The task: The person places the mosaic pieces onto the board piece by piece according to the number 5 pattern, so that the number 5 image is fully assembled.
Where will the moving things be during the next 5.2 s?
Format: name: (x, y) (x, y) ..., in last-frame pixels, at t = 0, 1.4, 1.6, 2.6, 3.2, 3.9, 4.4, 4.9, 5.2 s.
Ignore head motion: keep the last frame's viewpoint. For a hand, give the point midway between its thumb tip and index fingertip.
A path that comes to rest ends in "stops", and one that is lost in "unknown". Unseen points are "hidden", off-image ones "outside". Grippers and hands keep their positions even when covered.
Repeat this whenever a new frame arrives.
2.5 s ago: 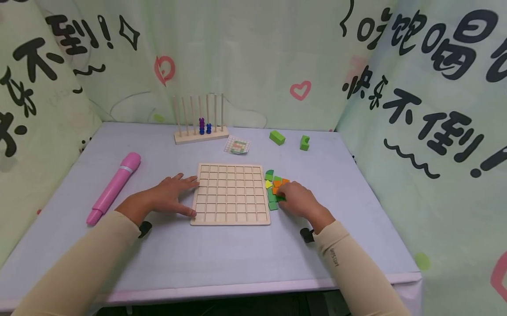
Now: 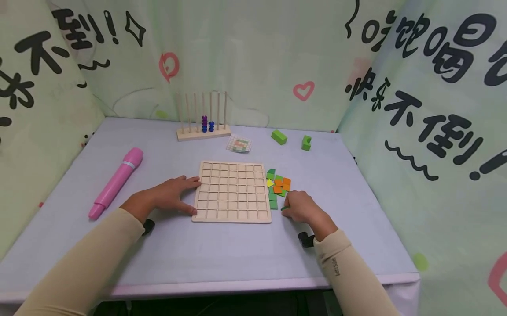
dark green quarter-circle tile: (284, 208) (240, 176) (234, 175) (223, 176) stops
right hand: (291, 212) (247, 173) (241, 172) (231, 172) (234, 169) (277, 174) (285, 181) stops

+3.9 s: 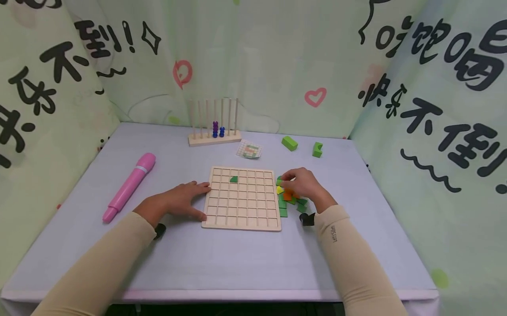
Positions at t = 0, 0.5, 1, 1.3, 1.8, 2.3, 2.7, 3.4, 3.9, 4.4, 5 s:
orange square tile: hidden (288, 190) (289, 190) (289, 190) (287, 188) (264, 186) (246, 186) (232, 185) stops
right hand: (287, 181) (295, 187) (296, 190) (296, 190) (293, 187) (272, 185) (254, 185) (242, 184) (241, 185) (243, 184) (260, 186)

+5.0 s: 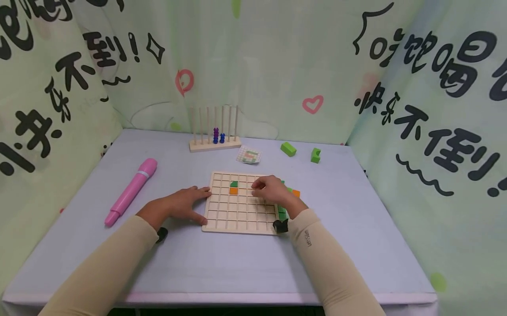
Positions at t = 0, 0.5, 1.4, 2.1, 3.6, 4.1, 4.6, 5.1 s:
orange square tile: (285, 202) (285, 202) (285, 201) (284, 200) (234, 197) stops
right hand: (259, 189) (281, 192) (291, 201) (290, 198) (243, 194) (241, 195) (240, 197) (246, 195)

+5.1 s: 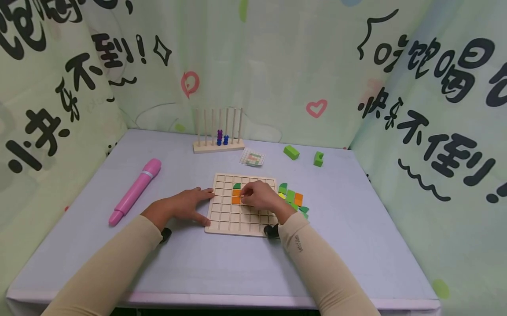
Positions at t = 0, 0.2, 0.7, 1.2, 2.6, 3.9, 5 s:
orange square tile: (299, 197) (299, 197) (299, 197) (299, 197) (299, 196) (250, 196) (245, 200)
right hand: (249, 197) (257, 195) (287, 191) (305, 194) (305, 193) (258, 194) (252, 198)

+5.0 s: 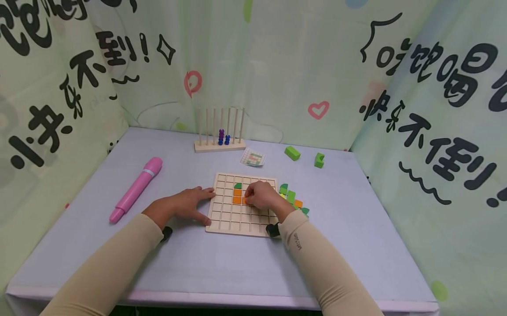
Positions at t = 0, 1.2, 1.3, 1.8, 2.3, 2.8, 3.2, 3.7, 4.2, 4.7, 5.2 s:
orange square tile: (299, 204) hidden hidden (298, 203) (299, 202) (299, 201) (294, 199) (272, 199) (258, 200) (254, 200) (254, 202)
right hand: (253, 198) (299, 196) (301, 197) (303, 201) (305, 202) (304, 200) (299, 197) (279, 197) (266, 197) stops

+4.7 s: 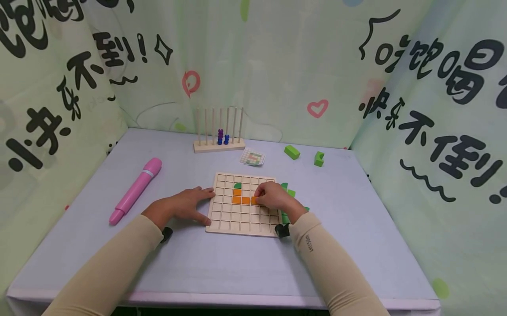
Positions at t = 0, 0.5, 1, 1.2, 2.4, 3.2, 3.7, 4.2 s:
light green square tile: (292, 193) (292, 193) hidden hidden (291, 193) (290, 191) (272, 188) (250, 186)
right hand: (263, 198) (262, 199) (267, 195) (278, 190) (297, 192) (297, 190) (279, 186) (258, 183)

